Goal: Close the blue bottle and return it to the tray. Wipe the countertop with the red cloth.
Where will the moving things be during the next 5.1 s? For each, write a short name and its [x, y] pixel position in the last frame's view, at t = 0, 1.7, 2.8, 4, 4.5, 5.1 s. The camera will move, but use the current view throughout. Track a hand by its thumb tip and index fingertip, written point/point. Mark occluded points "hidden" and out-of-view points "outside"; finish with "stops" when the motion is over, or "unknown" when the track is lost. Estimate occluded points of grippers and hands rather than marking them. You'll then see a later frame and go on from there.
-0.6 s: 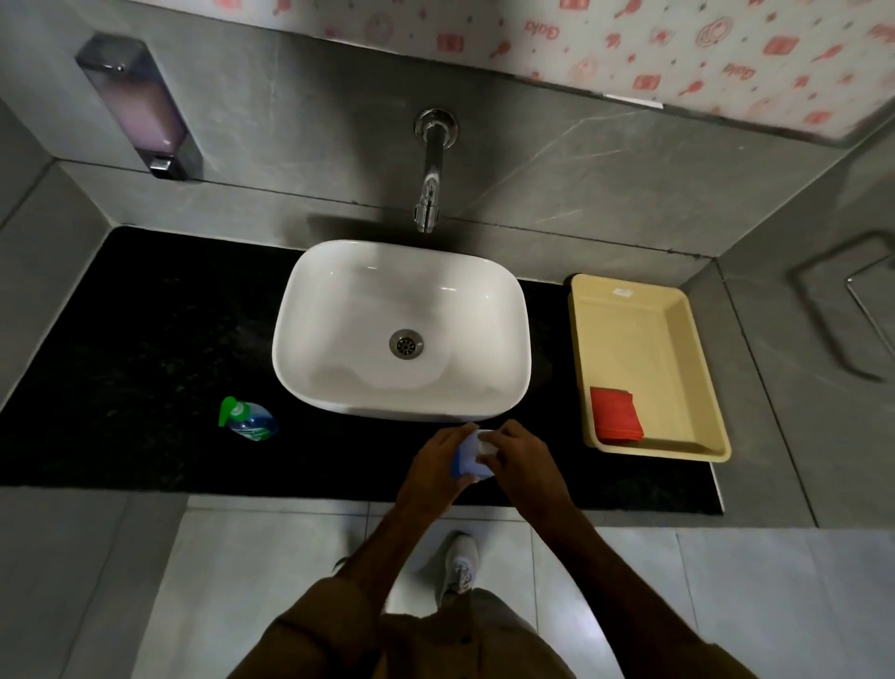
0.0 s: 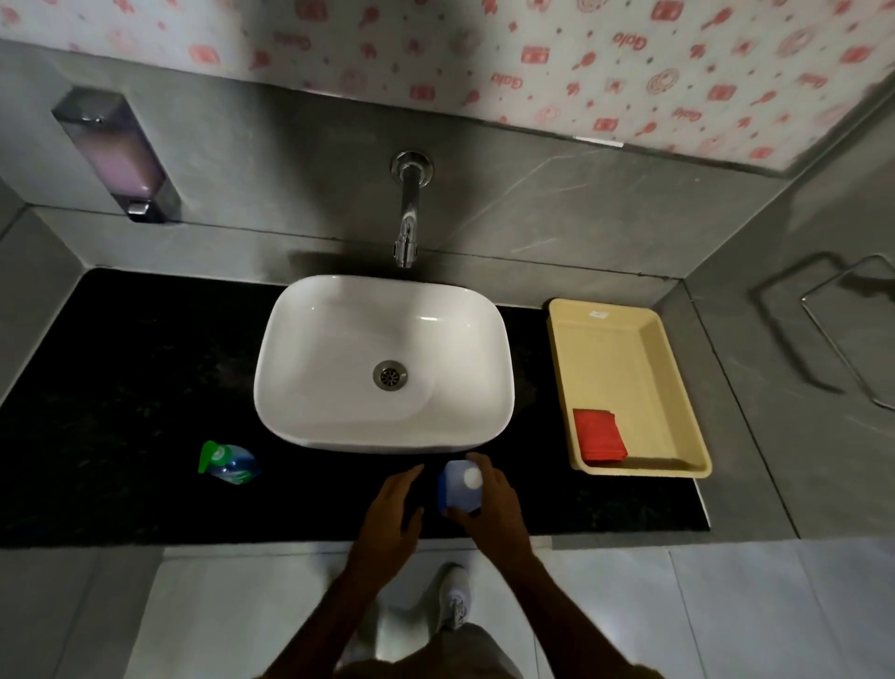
blue bottle with white cap: [460, 487] [633, 323] stops
red cloth: [598, 435] [598, 435] [559, 440] [499, 504] [480, 489] [366, 494]
left hand: [420, 506]/[417, 466] [585, 396]/[563, 371] [533, 477]/[517, 445] [414, 568]/[402, 527] [380, 580]/[368, 537] [326, 583]/[314, 541]
right hand: [442, 510]/[471, 460] [636, 363]/[652, 366] [569, 459]/[568, 423] [490, 520]/[498, 484] [472, 501]/[490, 472] [354, 514]/[372, 474]

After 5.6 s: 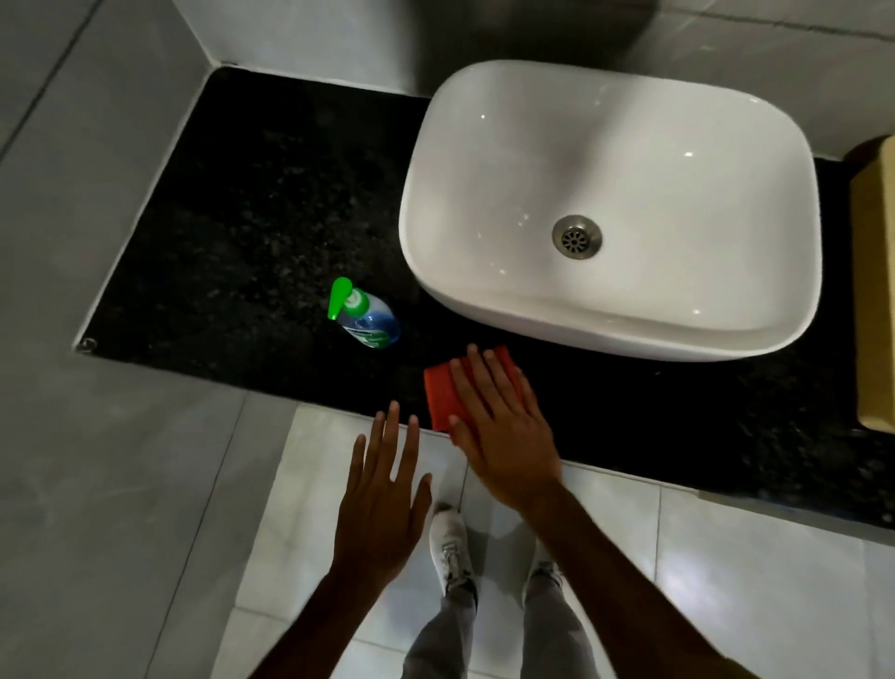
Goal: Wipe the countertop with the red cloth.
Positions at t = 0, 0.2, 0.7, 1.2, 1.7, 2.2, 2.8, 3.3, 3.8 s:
red cloth: [467, 391] [479, 380] [493, 376] [662, 422] [754, 415] [777, 377] outside outside outside
left hand: [426, 477]/[406, 424] [414, 476]/[395, 423] [432, 478]/[410, 425] [566, 513]/[555, 451] [638, 527]/[617, 465] [691, 519]/[671, 455] [882, 464]/[864, 397] outside outside
right hand: [457, 419]/[469, 364] [463, 401]/[484, 351] [475, 398]/[495, 347] [645, 445]/[668, 396] [730, 437]/[762, 389] [768, 397]/[774, 354] outside outside outside

